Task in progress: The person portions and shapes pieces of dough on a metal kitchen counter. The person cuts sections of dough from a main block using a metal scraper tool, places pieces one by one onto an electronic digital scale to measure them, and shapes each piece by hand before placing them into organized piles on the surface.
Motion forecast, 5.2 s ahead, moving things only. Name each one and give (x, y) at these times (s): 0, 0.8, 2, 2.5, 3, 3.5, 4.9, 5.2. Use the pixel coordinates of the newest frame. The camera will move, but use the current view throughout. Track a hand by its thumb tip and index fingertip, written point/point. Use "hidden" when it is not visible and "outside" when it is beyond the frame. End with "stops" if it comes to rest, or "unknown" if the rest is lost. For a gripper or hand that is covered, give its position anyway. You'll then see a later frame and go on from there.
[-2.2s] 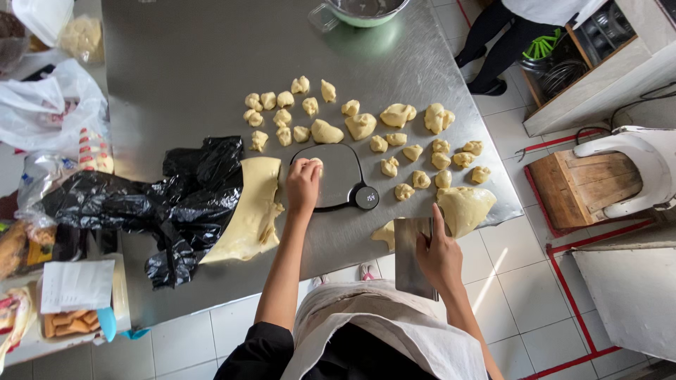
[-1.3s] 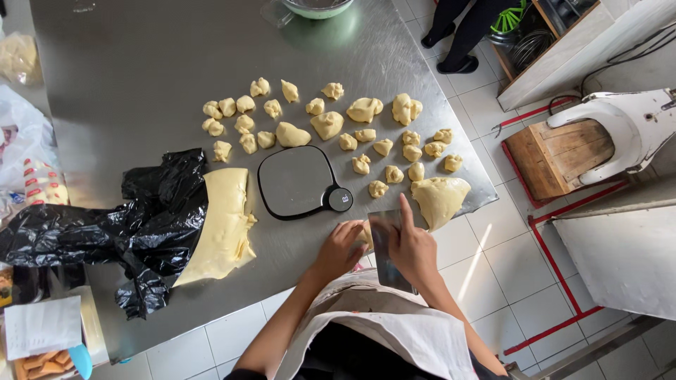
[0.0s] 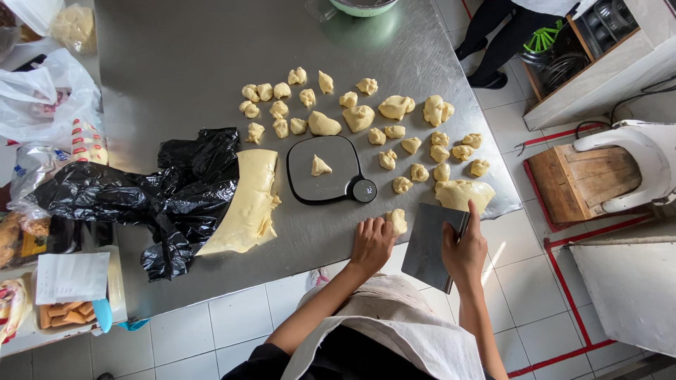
metal dough scraper: (433, 246) (388, 255) (421, 239) (436, 228) (401, 238) (393, 242) (399, 256) (393, 251)
irregular dough chunk: (396, 222) (363, 234) (382, 224) (382, 224) (381, 228) (368, 225) hidden hidden
small dough piece: (320, 166) (320, 166) (328, 155) (364, 67) stops
left hand: (397, 238)/(387, 230) (365, 234)/(357, 220) (331, 156)/(328, 148) (349, 78)/(336, 69) (381, 235)/(380, 217) (370, 233)/(368, 219) (376, 233)/(375, 227) (374, 232)/(372, 228)
right hand: (448, 227)/(472, 202) (386, 238)/(395, 204) (433, 219)/(453, 188) (449, 211)/(473, 185) (402, 219)/(412, 185) (389, 220)/(396, 186) (399, 235)/(413, 202) (390, 232)/(403, 198)

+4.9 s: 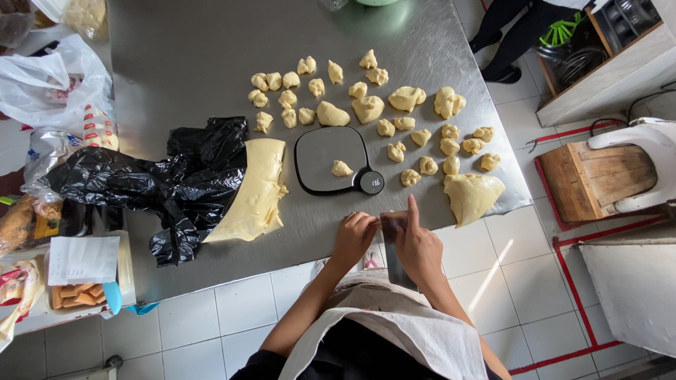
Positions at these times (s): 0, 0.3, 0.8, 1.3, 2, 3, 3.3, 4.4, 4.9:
metal dough scraper: (398, 249) (393, 245) (417, 238) (438, 231) (448, 216) (414, 239) (395, 226) (424, 250) (388, 250)
left hand: (377, 226)/(375, 220) (374, 226)/(373, 221) (350, 177)/(329, 154) (363, 201)/(359, 198) (325, 60)/(325, 44) (392, 233)/(388, 214) (386, 235)/(385, 223) (386, 236)/(374, 214) (370, 233)/(369, 222)
right hand: (399, 228)/(414, 196) (390, 226)/(404, 191) (425, 213)/(448, 184) (451, 209)/(475, 183) (464, 195)/(492, 172) (413, 218)/(425, 183) (397, 219)/(402, 183) (434, 231)/(452, 198) (386, 234)/(395, 198)

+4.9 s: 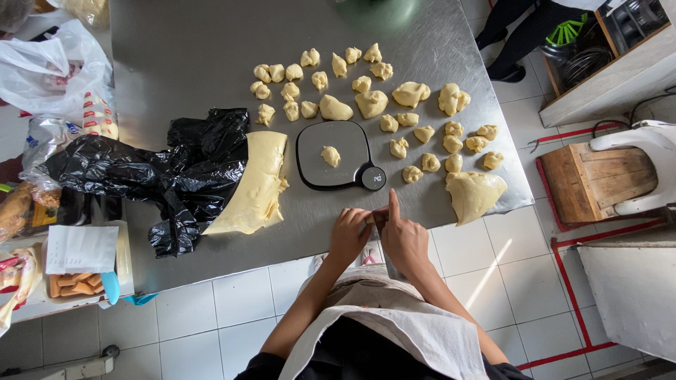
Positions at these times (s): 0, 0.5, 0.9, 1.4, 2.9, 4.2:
metal dough scraper: (388, 242) (409, 236) (427, 229) (433, 224) (531, 203) (496, 210)
large dough wedge: (474, 193) (474, 193) (474, 193) (474, 193) (497, 172) (421, 196)
small dough piece: (331, 156) (333, 156) (340, 89) stops
left hand: (370, 225)/(369, 214) (334, 163)/(327, 156) (377, 225)/(380, 215) (354, 187)/(352, 172) (460, 177)/(457, 162) (399, 206)/(397, 199)
right hand: (386, 226)/(396, 190) (417, 216)/(436, 179) (440, 210)/(463, 178) (445, 204)/(469, 174) (547, 192)/(579, 167) (523, 198)/(527, 196)

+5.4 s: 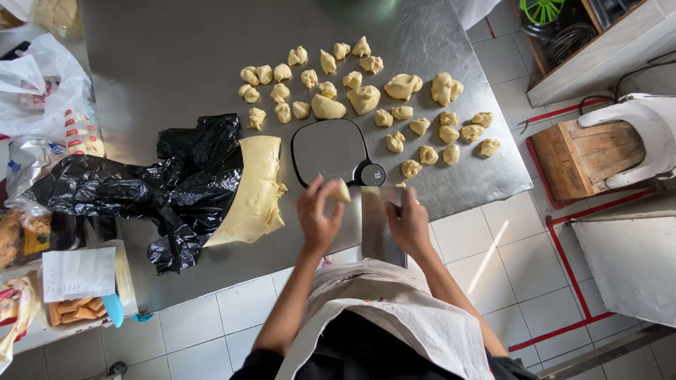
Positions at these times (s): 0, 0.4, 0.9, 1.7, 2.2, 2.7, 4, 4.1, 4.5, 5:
metal dough scraper: (383, 225) (460, 225) (489, 229) (416, 223) (340, 189) (341, 184) (493, 239) (499, 244) (491, 243) (390, 250)
large dough wedge: (377, 192) (377, 192) (421, 216) (400, 215) stops
small dough piece: (341, 191) (323, 162) (323, 162) (323, 162) (311, 169) (310, 167) (321, 161) (319, 159) (329, 153) (329, 153)
left hand: (339, 202)/(334, 187) (384, 214)/(363, 178) (422, 227)/(415, 199) (323, 183)/(315, 178) (309, 172)/(300, 159) (303, 187)/(299, 183) (330, 158)/(320, 156) (327, 156)/(318, 152) (357, 186)/(351, 180) (373, 228)/(369, 223)
right hand: (390, 204)/(405, 198) (478, 208)/(491, 214) (510, 214)/(518, 217) (430, 204)/(438, 203) (332, 167)/(340, 153) (344, 165)/(349, 146) (516, 221)/(522, 216) (522, 226)/(529, 221) (514, 227)/(522, 220) (392, 232)/(401, 199)

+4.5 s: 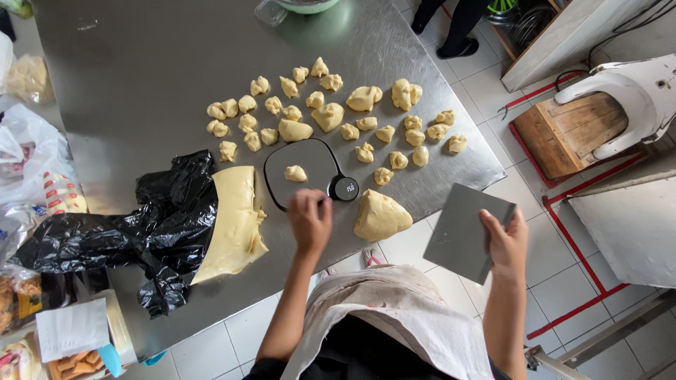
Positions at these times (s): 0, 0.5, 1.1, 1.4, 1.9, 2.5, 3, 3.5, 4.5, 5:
metal dough scraper: (468, 232) (371, 256) (398, 247) (441, 254) (460, 254) (376, 239) (369, 229) (426, 232) (403, 244) (488, 252)
large dough wedge: (380, 216) (380, 216) (380, 216) (380, 216) (380, 216) (373, 214) (328, 235) stops
small dough piece: (296, 173) (296, 173) (300, 177) (344, 165) (423, 179) stops
small dough piece: hidden hidden hidden hidden hidden hidden (328, 216) (298, 185) (298, 185) (404, 166)
left hand: (329, 200)/(322, 195) (353, 238)/(348, 233) (298, 178)/(294, 175) (339, 167)/(337, 160) (412, 188)/(414, 178) (362, 239)/(355, 223) (334, 225)/(323, 213) (349, 223)/(345, 209) (334, 221)/(323, 212) (404, 157)/(407, 155)
right hand: (485, 213)/(492, 205) (370, 238)/(373, 205) (401, 229)/(408, 194) (449, 231)/(467, 203) (470, 235)/(491, 213) (376, 227)/(380, 211) (368, 208)/(377, 194) (434, 208)/(445, 204) (407, 220)/(418, 208) (505, 229)/(523, 229)

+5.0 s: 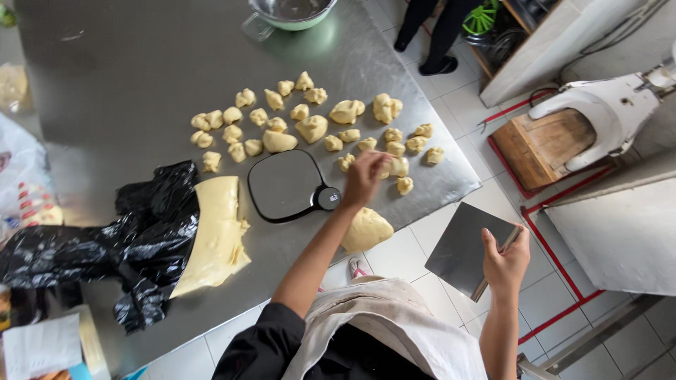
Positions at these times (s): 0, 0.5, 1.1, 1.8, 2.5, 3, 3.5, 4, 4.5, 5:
metal dough scraper: (470, 251) (456, 233) (369, 231) (413, 210) (378, 234) (300, 251) (341, 251) (386, 247) (350, 258) (313, 270)
large dough wedge: (368, 230) (368, 230) (349, 219) (311, 249) stops
small dough piece: (389, 167) (438, 174) stops
medium dough chunk: hidden hidden hidden (291, 242) (325, 232) (311, 233) (301, 242) (301, 242) (307, 246) (320, 235)
small dough piece: hidden hidden hidden hidden hidden hidden (262, 218) (274, 193) stops
left hand: (388, 158)/(391, 156) (362, 191)/(360, 191) (359, 224)/(343, 206) (303, 249)/(281, 230) (321, 248)/(317, 228) (299, 261)/(289, 248) (270, 221)/(244, 211) (297, 245)/(294, 233) (302, 254)/(297, 247) (295, 260)/(283, 250)
right hand: (486, 229)/(503, 228) (471, 211)/(485, 204) (366, 205)/(374, 191) (432, 196)/(444, 189) (389, 213)/(399, 206) (303, 250)/(302, 237) (340, 224)/(347, 209) (391, 220)/(401, 213) (347, 232)/(354, 216) (305, 254)/(306, 242)

